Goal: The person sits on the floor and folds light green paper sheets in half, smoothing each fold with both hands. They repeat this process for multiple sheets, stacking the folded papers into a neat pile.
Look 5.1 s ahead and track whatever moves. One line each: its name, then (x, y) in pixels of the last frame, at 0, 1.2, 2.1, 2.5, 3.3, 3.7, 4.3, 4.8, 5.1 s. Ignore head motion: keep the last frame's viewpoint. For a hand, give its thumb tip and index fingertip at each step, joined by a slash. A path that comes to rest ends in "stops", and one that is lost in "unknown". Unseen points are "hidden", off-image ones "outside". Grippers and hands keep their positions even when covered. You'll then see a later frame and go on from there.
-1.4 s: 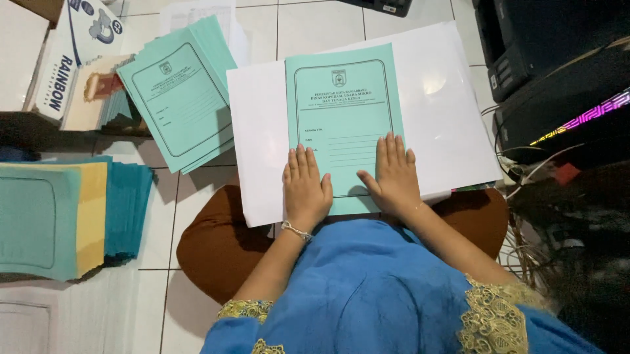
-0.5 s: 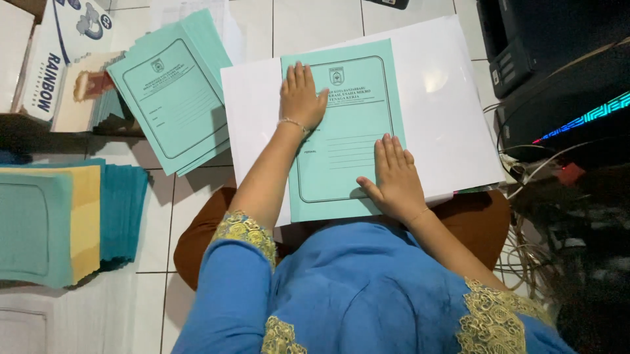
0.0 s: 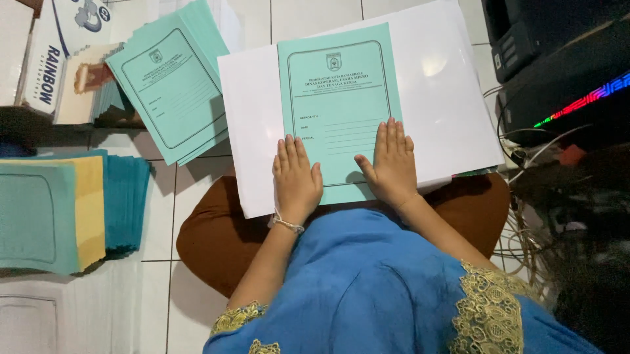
light green folded cover sheet: (341, 116) (357, 105) (252, 108) (147, 86) (163, 94) hidden hidden hidden hidden
bundle of light green folders: (171, 86) (171, 86) (171, 86) (171, 86) (169, 88) (149, 93) (206, 16) (355, 47) (372, 74)
left hand: (317, 166)/(298, 141) (314, 147)/(289, 123) (227, 147)/(217, 143) (139, 135)/(126, 134) (163, 140)/(149, 147) (142, 138)/(136, 141) (141, 80)/(110, 49) (250, 97)/(240, 74) (278, 124)/(283, 122)
right hand: (355, 155)/(381, 126) (414, 150)/(428, 131) (303, 137)/(304, 122) (199, 103)/(205, 94) (210, 72)/(223, 78) (181, 99)/(182, 75) (331, 80)/(352, 19) (441, 99)/(501, 39) (420, 133)/(425, 105)

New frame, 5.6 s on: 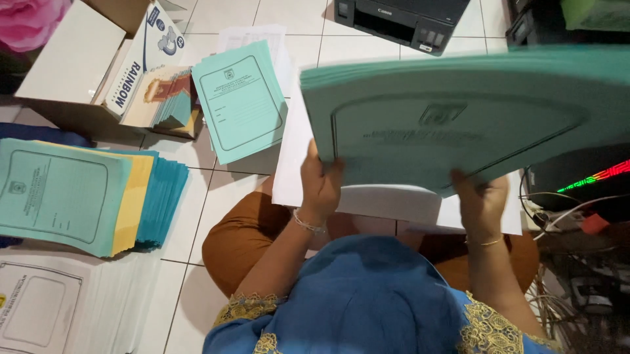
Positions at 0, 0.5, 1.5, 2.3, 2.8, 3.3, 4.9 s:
bundle of light green folders: (428, 128) (430, 97) (134, 172) (68, 194) (57, 200) stops
bundle of light green folders: (239, 101) (239, 101) (239, 101) (239, 101) (239, 101) (237, 103) (417, 112)
left hand: (342, 156)/(343, 156) (341, 155)/(346, 146) (176, 247)/(158, 249) (86, 238)/(83, 244) (132, 172)/(110, 171) (218, 147)/(207, 149) unknown
right hand: (450, 168)/(456, 153) (457, 171)/(485, 138) (236, 174)/(214, 153) (124, 169)/(108, 154) (232, 111)/(235, 92) (288, 121)/(291, 121) (534, 117)/(567, 138)

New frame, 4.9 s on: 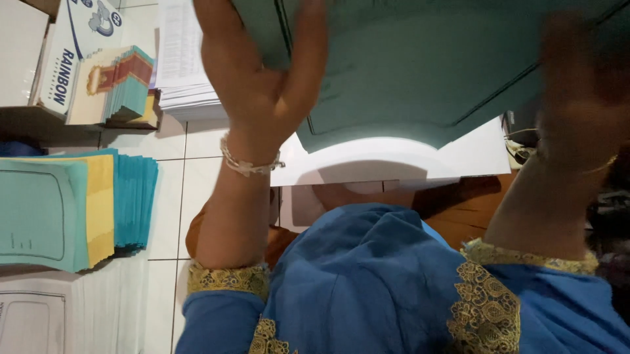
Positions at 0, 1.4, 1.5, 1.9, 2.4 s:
bundle of light green folders: (413, 49) (390, 56) (393, 52) (285, 33) outside
right hand: (555, 30)/(599, 49) (420, 120)/(436, 92) (418, 136)/(426, 113) (371, 116)/(368, 97) (65, 148)/(27, 142)

